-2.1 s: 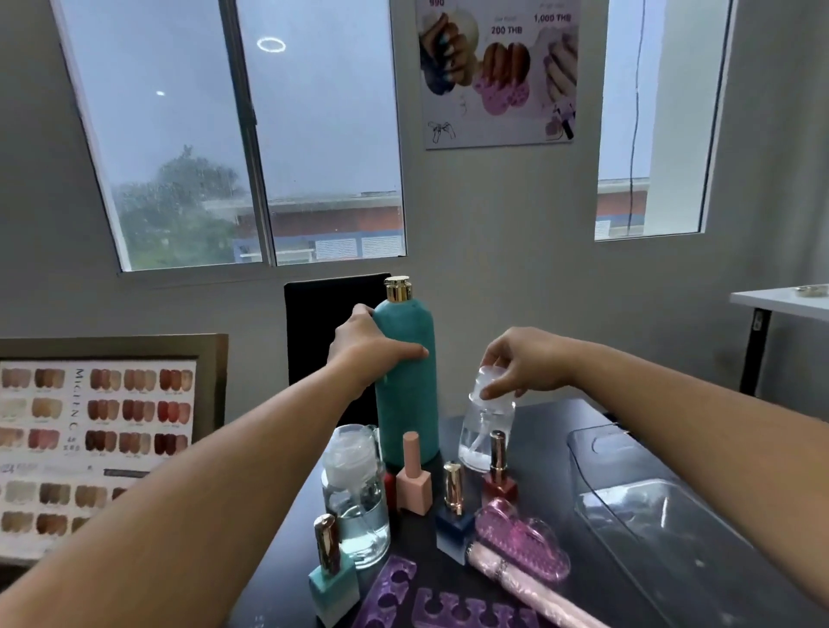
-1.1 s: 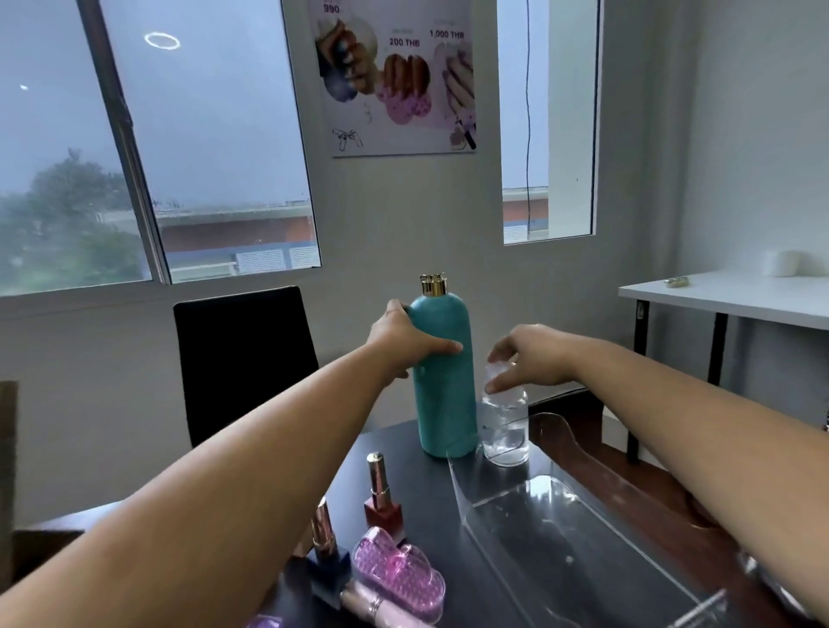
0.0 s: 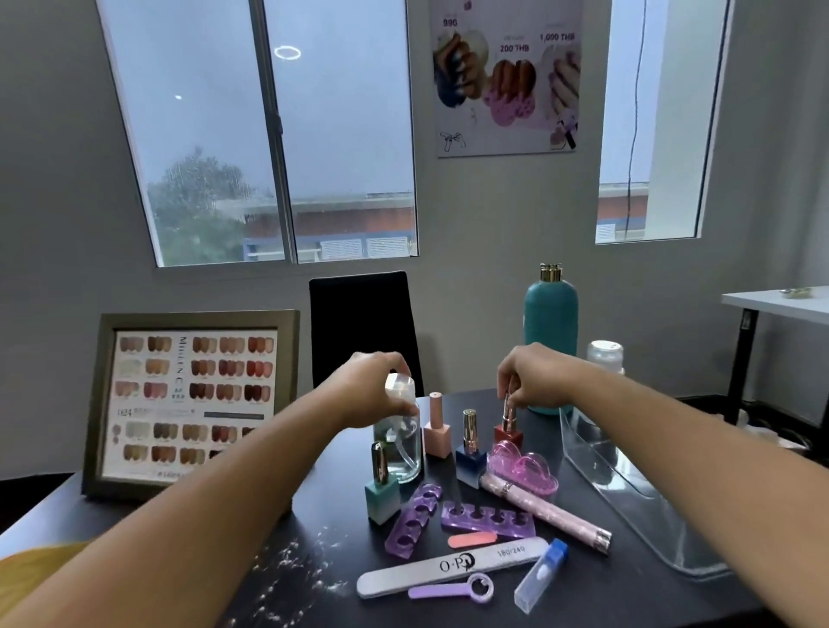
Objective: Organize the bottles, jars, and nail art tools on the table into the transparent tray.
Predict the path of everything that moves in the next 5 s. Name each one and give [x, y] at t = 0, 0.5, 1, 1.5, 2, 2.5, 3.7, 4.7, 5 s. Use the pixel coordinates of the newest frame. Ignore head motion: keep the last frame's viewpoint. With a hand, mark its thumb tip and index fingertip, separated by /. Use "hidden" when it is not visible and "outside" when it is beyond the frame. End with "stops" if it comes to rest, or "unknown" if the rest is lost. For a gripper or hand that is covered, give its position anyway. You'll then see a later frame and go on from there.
clear pump dispenser bottle: [399, 434] [487, 339] [505, 385] [505, 368] stops
dark red nail polish bottle: [508, 431] [555, 377] [572, 406] stops
bright red nail polish bottle: [418, 428] [418, 428] [418, 428] [418, 428] [407, 433] [442, 378] [502, 416] stops
navy blue nail polish bottle: [470, 458] [470, 458] [470, 458] [470, 458] [471, 459] [511, 407] [543, 410] stops
pink nail polish bottle: [437, 433] [437, 433] [437, 433] [437, 433] [437, 433] [437, 433] [437, 433] [437, 420] [488, 394]
mint green nail polish bottle: [382, 492] [382, 492] [382, 492] [382, 492] [382, 492] [382, 492] [382, 492] [386, 481] [437, 412]
left hand: [421, 410]/[410, 373] [505, 323]/[489, 295] [523, 367]/[510, 340] [457, 344]/[446, 321] [413, 402]/[412, 394] [444, 353]/[441, 346] [461, 350]/[451, 338] [401, 441]/[387, 431] [440, 388]/[438, 380]
right hand: [508, 400]/[504, 399] [556, 346]/[547, 344] [572, 376]/[562, 372] [511, 354]/[509, 350] [463, 424]/[463, 417] [511, 376]/[507, 369] [503, 361]/[498, 353] [447, 391]/[437, 392] [493, 368]/[486, 364]

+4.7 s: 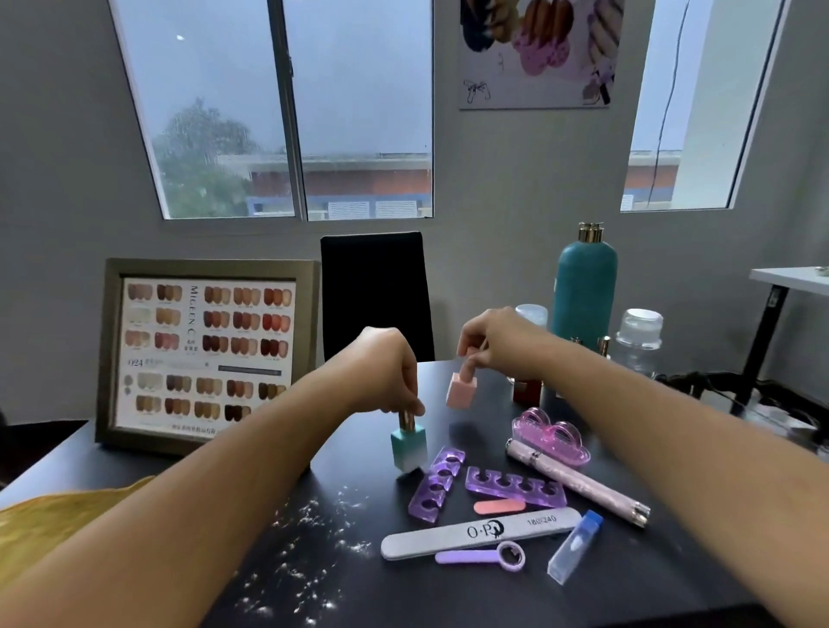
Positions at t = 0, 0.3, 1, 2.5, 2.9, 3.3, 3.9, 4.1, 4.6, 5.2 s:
pink nail polish bottle: [461, 385] [518, 360] [564, 389] hidden [581, 389] stops
mint green nail polish bottle: [408, 444] [462, 376] [530, 392] [542, 398] stops
pink plastic nail brush: [551, 438] [551, 438] [551, 438] [548, 425] [647, 340] [727, 380] [694, 408] [687, 410] [645, 406] [643, 409]
glittery pink tube: [578, 482] [578, 482] [578, 482] [574, 475] [557, 387] [703, 411] [745, 485] stops
left hand: [425, 404]/[410, 393] [466, 351]/[464, 342] [540, 360]/[539, 353] [513, 457]/[512, 446] [495, 375]/[493, 363] [624, 384]/[626, 375] [657, 442]/[662, 439] [656, 422]/[660, 414] [645, 420]/[611, 356] [511, 454]/[509, 417]
right hand: [472, 355]/[461, 355] [525, 333]/[518, 328] [567, 355]/[555, 356] [552, 409]/[559, 401] [658, 325]/[660, 322] [736, 369]/[737, 365] [699, 396]/[704, 391] [691, 397]/[699, 393] [653, 391]/[649, 386] [593, 485]/[578, 472]

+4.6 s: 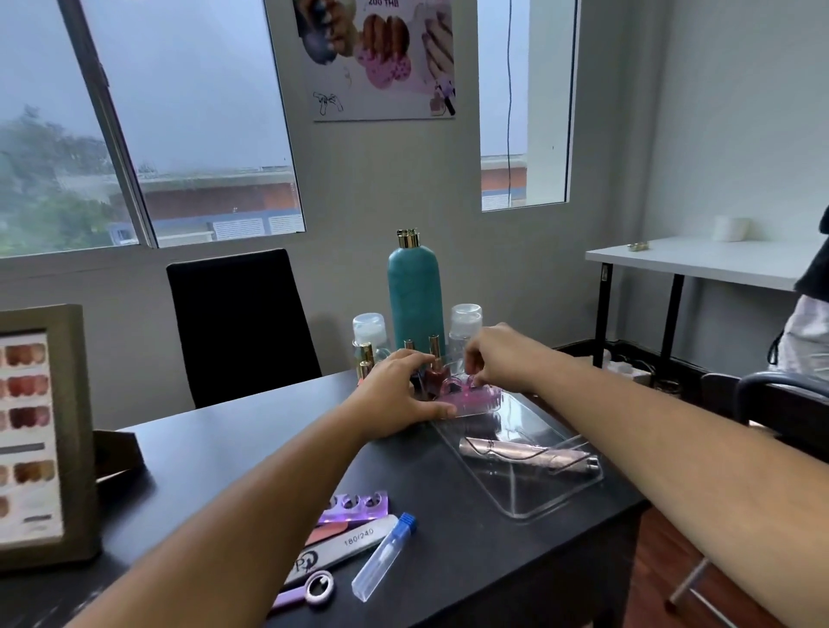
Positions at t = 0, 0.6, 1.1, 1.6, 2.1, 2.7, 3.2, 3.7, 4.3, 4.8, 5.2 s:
purple toe separator: [352, 506] [352, 506] [355, 492] [459, 385] [471, 411] [489, 419] stops
purple toe separator: [258, 532] [258, 532] [258, 532] [258, 532] [258, 532] [258, 532] [260, 524] [244, 481] [468, 391] [468, 417] [470, 421]
clear tube with blue cap: [383, 557] [383, 557] [385, 550] [518, 367] [525, 431] [538, 434] stops
long grey OPI nail file: [330, 550] [330, 550] [330, 550] [330, 550] [330, 550] [330, 550] [304, 547] [343, 440] [528, 381] [538, 412] [537, 416]
left hand: [459, 410]/[435, 353] [331, 475]/[334, 436] [314, 505]/[309, 494] [429, 403]/[423, 388] [453, 402]/[460, 387] [342, 403]/[338, 381] [284, 523]/[246, 514] [259, 464]/[254, 476] [471, 373]/[473, 368] [476, 400]/[480, 381] [457, 408]/[445, 393]
right hand: [474, 380]/[472, 375] [390, 492]/[376, 482] [402, 553]/[390, 539] [527, 386]/[535, 380] [542, 440]/[549, 417] [425, 397]/[421, 398] [350, 544]/[345, 525] [397, 465]/[403, 463] [570, 401]/[571, 392] [570, 417]/[565, 401] [560, 403]/[549, 391]

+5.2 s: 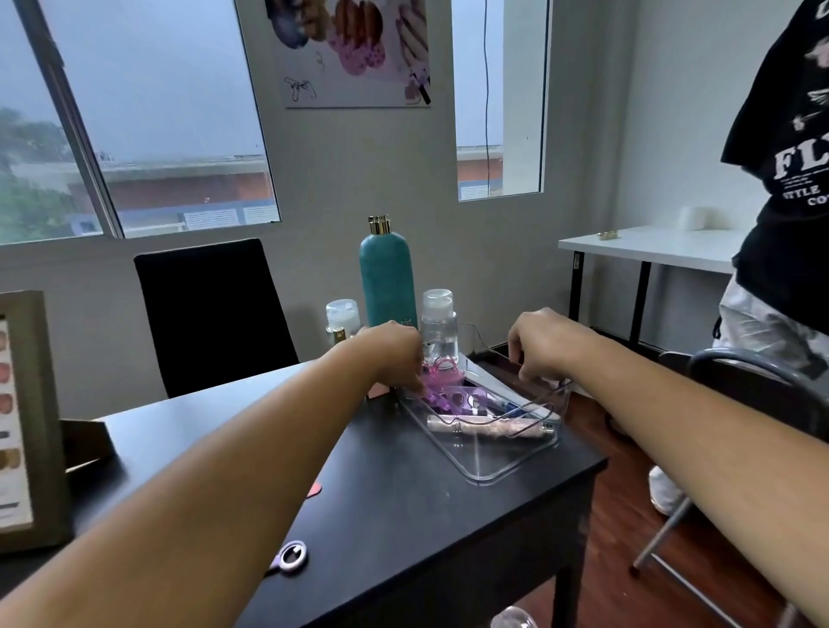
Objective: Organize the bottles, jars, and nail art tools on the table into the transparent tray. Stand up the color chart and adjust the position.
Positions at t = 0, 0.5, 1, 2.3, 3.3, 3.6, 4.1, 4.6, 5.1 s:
small coral nail file: [313, 489] [313, 489] [313, 489] [490, 361] [507, 452] [507, 452] [507, 452] hidden hidden
lilac nail tool with round head: [288, 558] [288, 558] [288, 558] [447, 370] [456, 454] [456, 454] [456, 454] hidden hidden
left hand: [428, 388]/[416, 374] [451, 394]/[448, 363] [313, 425]/[311, 406] [429, 381]/[418, 379] [441, 411]/[430, 392] [447, 414]/[431, 391] [437, 410]/[422, 385] [185, 458]/[182, 419] outside
right hand: [524, 380]/[514, 370] [533, 378]/[518, 373] [413, 370]/[408, 370] [501, 369]/[500, 367] [498, 388]/[501, 388] [544, 387]/[544, 379] [544, 367]/[539, 368] [295, 405]/[290, 413] [40, 494]/[83, 442]

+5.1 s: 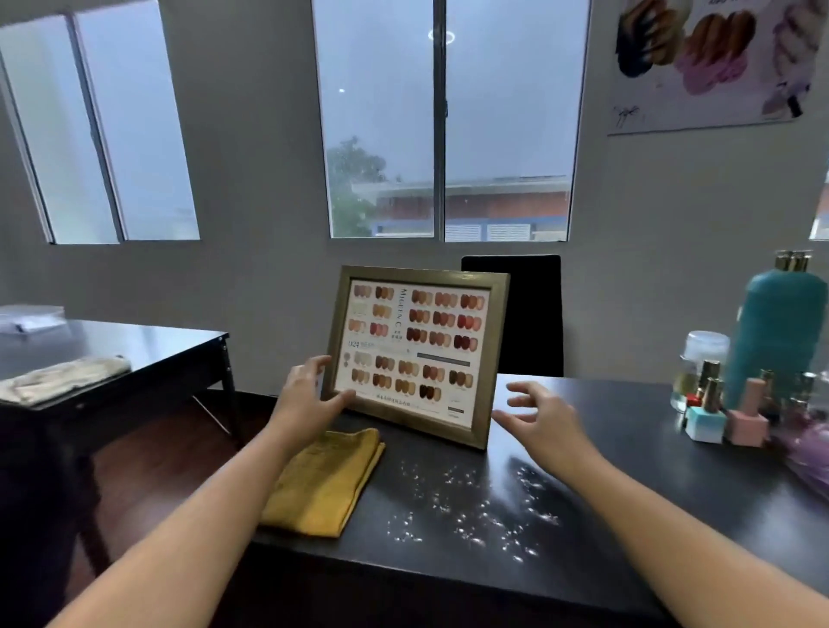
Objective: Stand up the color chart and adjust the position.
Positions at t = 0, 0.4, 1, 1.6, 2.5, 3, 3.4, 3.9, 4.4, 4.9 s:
framed nail color chart: [412, 354] [417, 357] [413, 345] [413, 350] [411, 350] [408, 349] [396, 349] stops
left hand: [355, 392]/[332, 359] [346, 380]/[329, 348] [331, 382]/[322, 350] [328, 389]/[317, 355] [325, 395]/[315, 360] [315, 389]/[314, 358] [300, 387]/[303, 360] [306, 386]/[298, 348] stops
right hand: [491, 411]/[505, 386] [479, 406]/[486, 395] [490, 388]/[490, 380] [491, 401]/[487, 390] [490, 399]/[485, 384] [484, 398]/[481, 388] [470, 398]/[470, 388] [473, 388]/[476, 373] [474, 386]/[476, 373] [474, 392]/[477, 380]

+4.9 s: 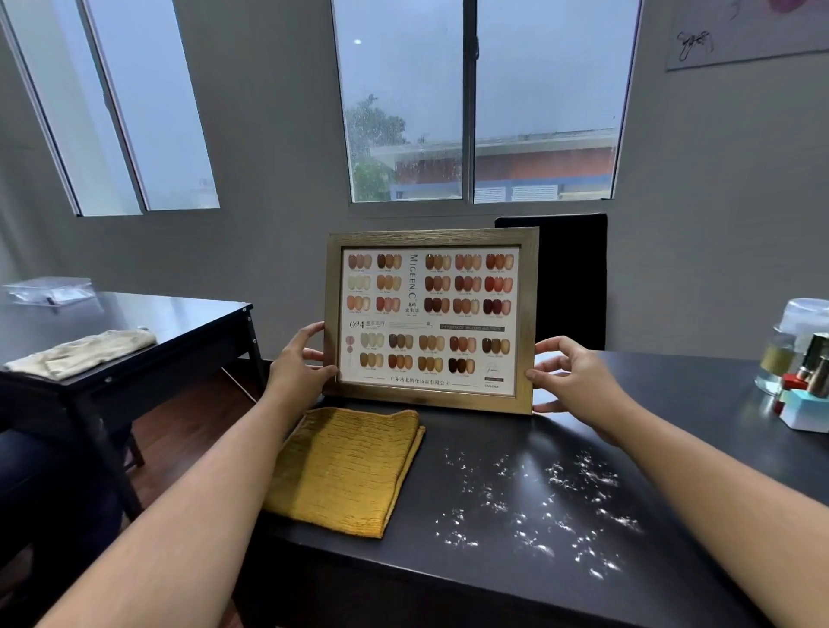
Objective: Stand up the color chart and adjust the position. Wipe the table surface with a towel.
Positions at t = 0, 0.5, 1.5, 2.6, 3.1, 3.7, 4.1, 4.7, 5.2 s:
yellow towel: [345, 467] [345, 467] [347, 465] [693, 501] [705, 518] [583, 520] [590, 485] [521, 527] [543, 514]
left hand: [335, 366]/[325, 321] [332, 368]/[324, 324] [335, 430]/[332, 402] [620, 450]/[592, 417] [415, 454]/[399, 426] [401, 453]/[398, 422] [403, 453]/[398, 422] [388, 454]/[390, 423] [389, 454]/[389, 425]
right hand: [526, 370]/[529, 357] [527, 378]/[528, 363] [390, 428]/[415, 420] [688, 415]/[683, 410] [589, 509]/[611, 445] [522, 507]/[515, 460] [518, 461]/[537, 429] [484, 505]/[471, 459] [483, 503]/[483, 454]

